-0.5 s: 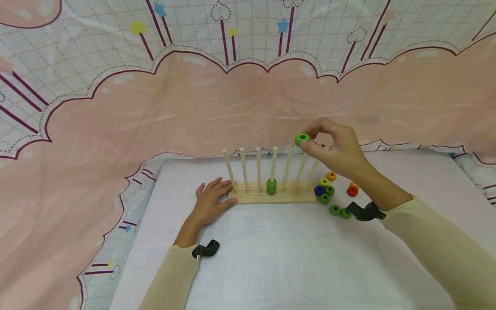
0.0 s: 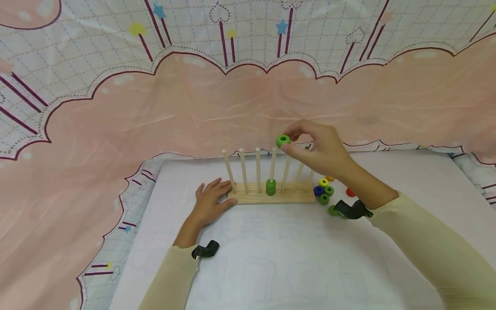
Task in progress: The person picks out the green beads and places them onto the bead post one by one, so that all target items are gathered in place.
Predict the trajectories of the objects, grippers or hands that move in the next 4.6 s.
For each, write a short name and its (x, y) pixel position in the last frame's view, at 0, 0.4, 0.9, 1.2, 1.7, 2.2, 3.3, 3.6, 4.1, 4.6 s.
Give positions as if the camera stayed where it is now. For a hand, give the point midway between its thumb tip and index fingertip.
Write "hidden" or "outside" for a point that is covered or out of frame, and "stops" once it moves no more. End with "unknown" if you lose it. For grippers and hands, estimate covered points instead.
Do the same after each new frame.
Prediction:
green wooden ring bead: (283, 141) (279, 144) (275, 148) (275, 150) (275, 151) (275, 151) (275, 151) (273, 167) (272, 181) (272, 181)
right hand: (278, 142) (274, 146) (271, 148) (271, 151) (271, 152) (271, 152) (271, 152) (271, 151) (279, 138) (307, 137)

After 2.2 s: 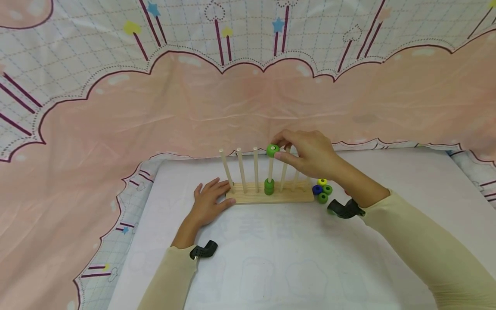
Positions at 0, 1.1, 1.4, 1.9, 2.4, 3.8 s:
green wooden ring bead: (273, 150) (273, 150) (271, 166) (270, 180) stops
right hand: (268, 152) (268, 152) (268, 151) (276, 138) (305, 136) (323, 192)

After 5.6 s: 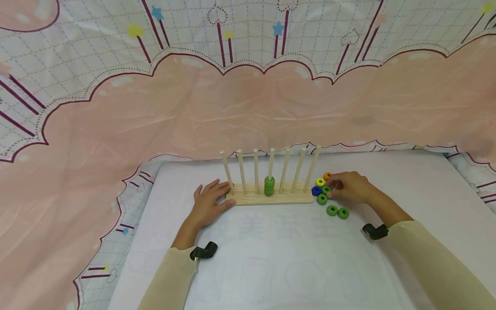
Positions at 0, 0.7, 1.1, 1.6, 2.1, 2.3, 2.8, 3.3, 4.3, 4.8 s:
green wooden ring bead: (326, 189) (326, 190) (326, 185) (328, 174) (334, 161) (337, 151) (333, 135) (303, 134) (274, 143) (272, 150)
right hand: (321, 192) (321, 192) (322, 188) (323, 177) (327, 161) (331, 151) (325, 134) (296, 133) (268, 145) (267, 152)

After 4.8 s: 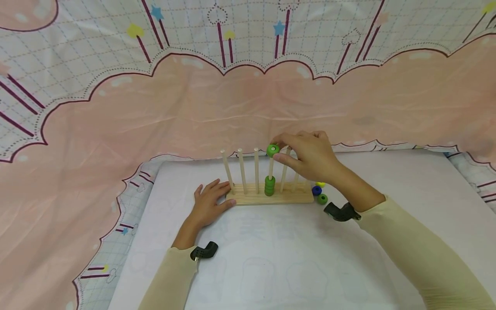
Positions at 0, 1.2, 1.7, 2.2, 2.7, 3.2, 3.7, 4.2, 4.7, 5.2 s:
green wooden ring bead: (273, 150) (273, 150) (272, 152) (270, 176) stops
right hand: (267, 152) (267, 152) (268, 149) (273, 143) (305, 141) (322, 168) (333, 196) (338, 212) stops

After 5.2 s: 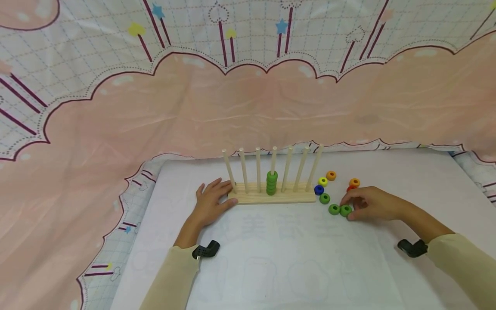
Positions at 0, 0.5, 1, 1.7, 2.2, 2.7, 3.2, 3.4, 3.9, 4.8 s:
green wooden ring bead: (346, 210) (345, 208) (344, 198) (336, 172) (334, 140) (302, 135) (277, 142) (276, 144) (274, 152) (272, 172)
right hand: (339, 212) (339, 210) (338, 200) (330, 174) (327, 143) (296, 138) (271, 146) (270, 147) (268, 154) (268, 154)

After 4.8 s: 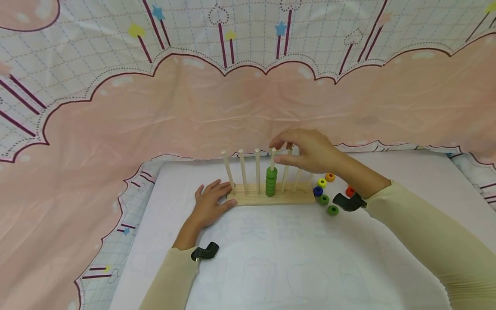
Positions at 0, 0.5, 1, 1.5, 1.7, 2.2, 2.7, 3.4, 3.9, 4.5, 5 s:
green wooden ring bead: (332, 210) (332, 210) (332, 210) (332, 210) (332, 210) (332, 210) (332, 210) (334, 202) (337, 185) (340, 162) (327, 139)
right hand: (267, 155) (275, 146) (304, 151) (321, 179) (323, 190) (327, 210) (327, 214) (329, 206) (333, 189) (333, 164) (319, 140)

